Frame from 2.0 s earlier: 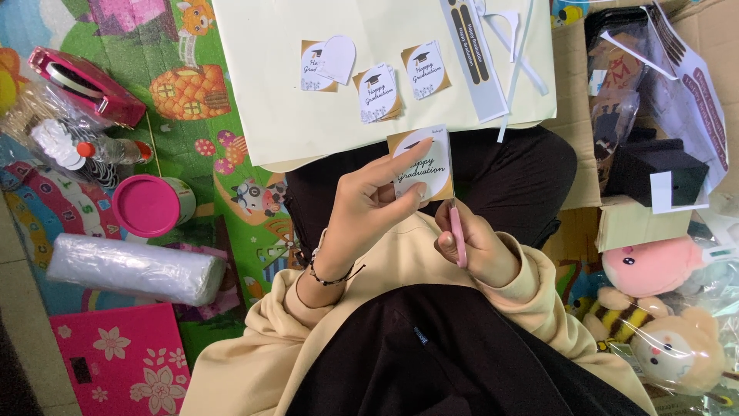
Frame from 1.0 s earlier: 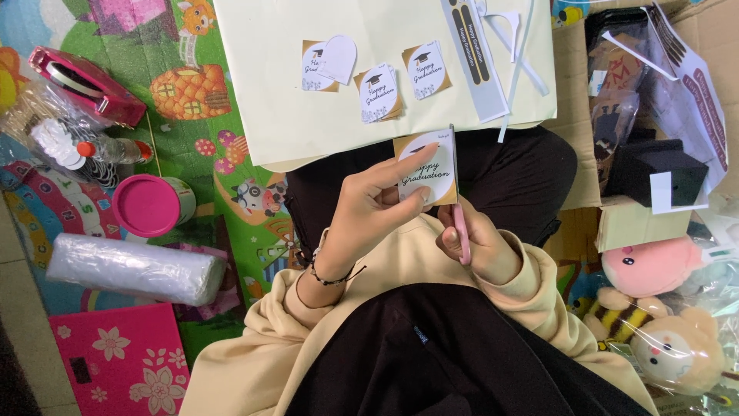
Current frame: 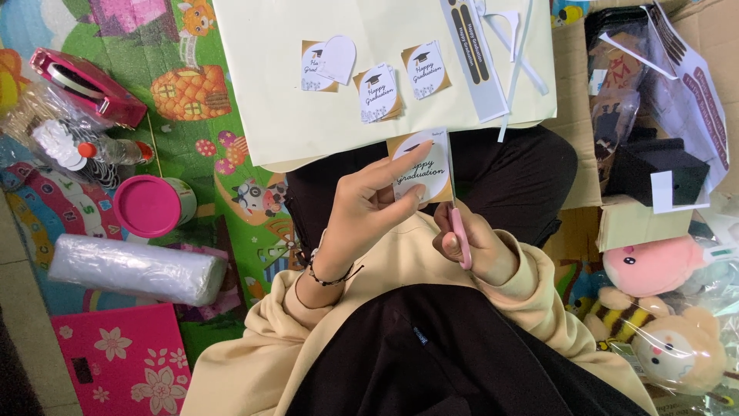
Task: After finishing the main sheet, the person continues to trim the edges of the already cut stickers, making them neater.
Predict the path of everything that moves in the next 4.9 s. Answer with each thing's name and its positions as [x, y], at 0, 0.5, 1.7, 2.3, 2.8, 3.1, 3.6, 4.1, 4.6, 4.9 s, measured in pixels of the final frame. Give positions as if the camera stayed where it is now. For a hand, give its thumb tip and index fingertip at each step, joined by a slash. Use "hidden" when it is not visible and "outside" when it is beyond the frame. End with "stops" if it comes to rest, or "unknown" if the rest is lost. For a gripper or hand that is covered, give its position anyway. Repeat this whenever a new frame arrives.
pink-handled scissors: [456, 215] [453, 214] [481, 77] [410, 76] [400, 70] [389, 78] [413, 85] [491, 47] [467, 40] [474, 28]
Happy Graduation sticker: [420, 168] [419, 166] [405, 158] [377, 82] [375, 81] [363, 95] [375, 95] [350, 95] [339, 119] [395, 117]
Happy Graduation sticker: [378, 94] [378, 94] [378, 94] hidden hidden hidden hidden hidden [322, 100] hidden
left hand: [416, 193]/[418, 151] [418, 192]/[422, 148] [407, 157]/[401, 126] [346, 98]/[332, 82] [365, 103]/[338, 80] [377, 100]/[324, 54] [377, 94]/[378, 72] [337, 88]/[326, 71] [335, 99]/[335, 66] [408, 106]/[420, 86]
right hand: [443, 228]/[442, 231] [436, 228]/[441, 235] [444, 100]/[448, 93] [394, 91]/[410, 101] [390, 90]/[402, 92] [380, 100]/[391, 91] [413, 96]/[422, 83] [469, 59]/[489, 47] [454, 57]/[476, 55] [467, 47]/[496, 51]

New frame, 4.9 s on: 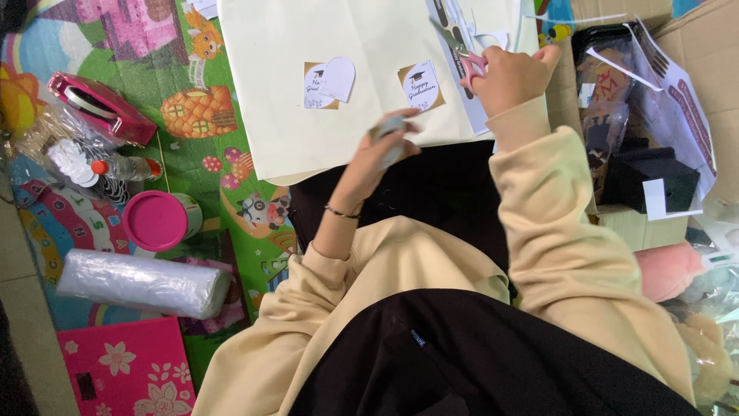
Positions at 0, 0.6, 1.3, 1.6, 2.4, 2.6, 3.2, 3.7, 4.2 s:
pink-handled scissors: [465, 55] [426, 91] [453, 97] [466, 88] stops
Happy Graduation sticker: [391, 139] [407, 120] [403, 125] [368, 127] [376, 128] [373, 128] hidden hidden hidden
Happy Graduation sticker: [421, 87] [421, 87] [421, 87] [421, 87] [424, 89] [420, 84] [392, 126] [394, 138] [398, 136]
left hand: [404, 129]/[415, 109] [417, 99]/[431, 87] [413, 103]/[425, 95] [328, 101]/[381, 88] [335, 103]/[384, 90] [332, 106]/[379, 88] [374, 107]/[392, 88] [402, 124]/[400, 90] [366, 101]/[406, 87]
right hand: [460, 72]/[487, 75] [448, 121]/[449, 93] [457, 121]/[464, 106] [470, 110]/[479, 96] [414, 104]/[451, 80] [413, 102]/[436, 75] [389, 132]/[407, 106] [411, 157]/[396, 93] [403, 155]/[391, 105]

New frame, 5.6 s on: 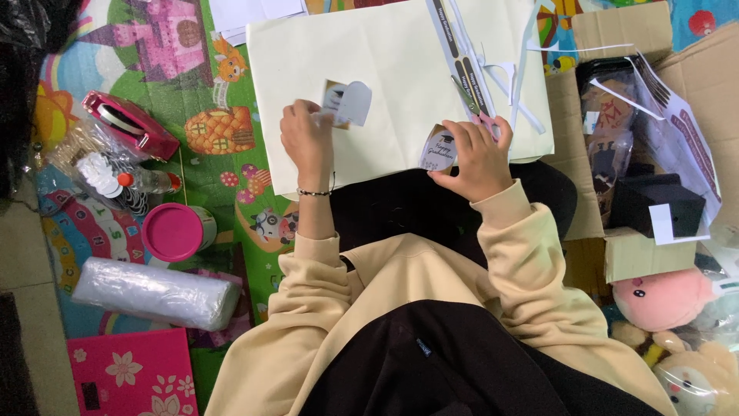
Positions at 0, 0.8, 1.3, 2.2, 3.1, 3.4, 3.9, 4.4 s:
Happy Graduation sticker: [335, 104] [419, 145] [412, 162] [419, 166] [409, 89] [360, 64] [348, 56] [360, 67]
white arch-shaped paper cutout: [354, 103] [354, 103] [354, 103] [354, 103] [349, 99] [353, 105] [344, 108] [336, 108]
left hand: [326, 117]/[316, 112] [402, 157]/[406, 147] [404, 127]/[437, 131] [414, 140]/[441, 133] [369, 113]/[332, 91] [359, 122]/[335, 103] [338, 120]/[322, 119] [325, 109]/[319, 117]
right hand: [434, 169]/[446, 122] [418, 167]/[415, 115] [407, 169]/[406, 126] [411, 173]/[412, 126] [417, 101]/[423, 98] [373, 74]/[378, 75] [362, 62]/[366, 61] [371, 75]/[378, 68]

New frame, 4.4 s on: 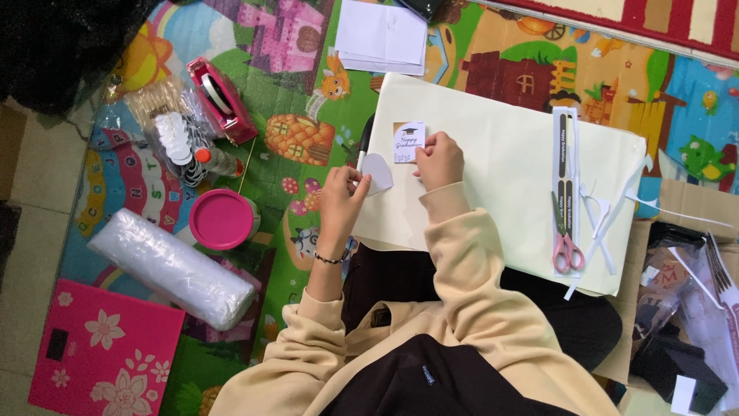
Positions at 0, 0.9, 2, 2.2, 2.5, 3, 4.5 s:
Happy Graduation sticker: [409, 142] [386, 141] [384, 131] [379, 122] [378, 119] [378, 125] [378, 125]
white arch-shaped paper cutout: [376, 173] [369, 155] [380, 179] stops
left hand: [368, 177]/[360, 182] [360, 163]/[353, 161] [364, 121]/[361, 122] [361, 108]/[361, 111] [357, 102]/[356, 107] [357, 152]/[348, 130] [349, 195]/[344, 175]
right hand: [416, 150]/[425, 145] [402, 153]/[404, 149] [390, 145]/[403, 126] [384, 135]/[397, 117] [385, 132]/[397, 113] [388, 178]/[398, 151] [381, 215]/[374, 199]

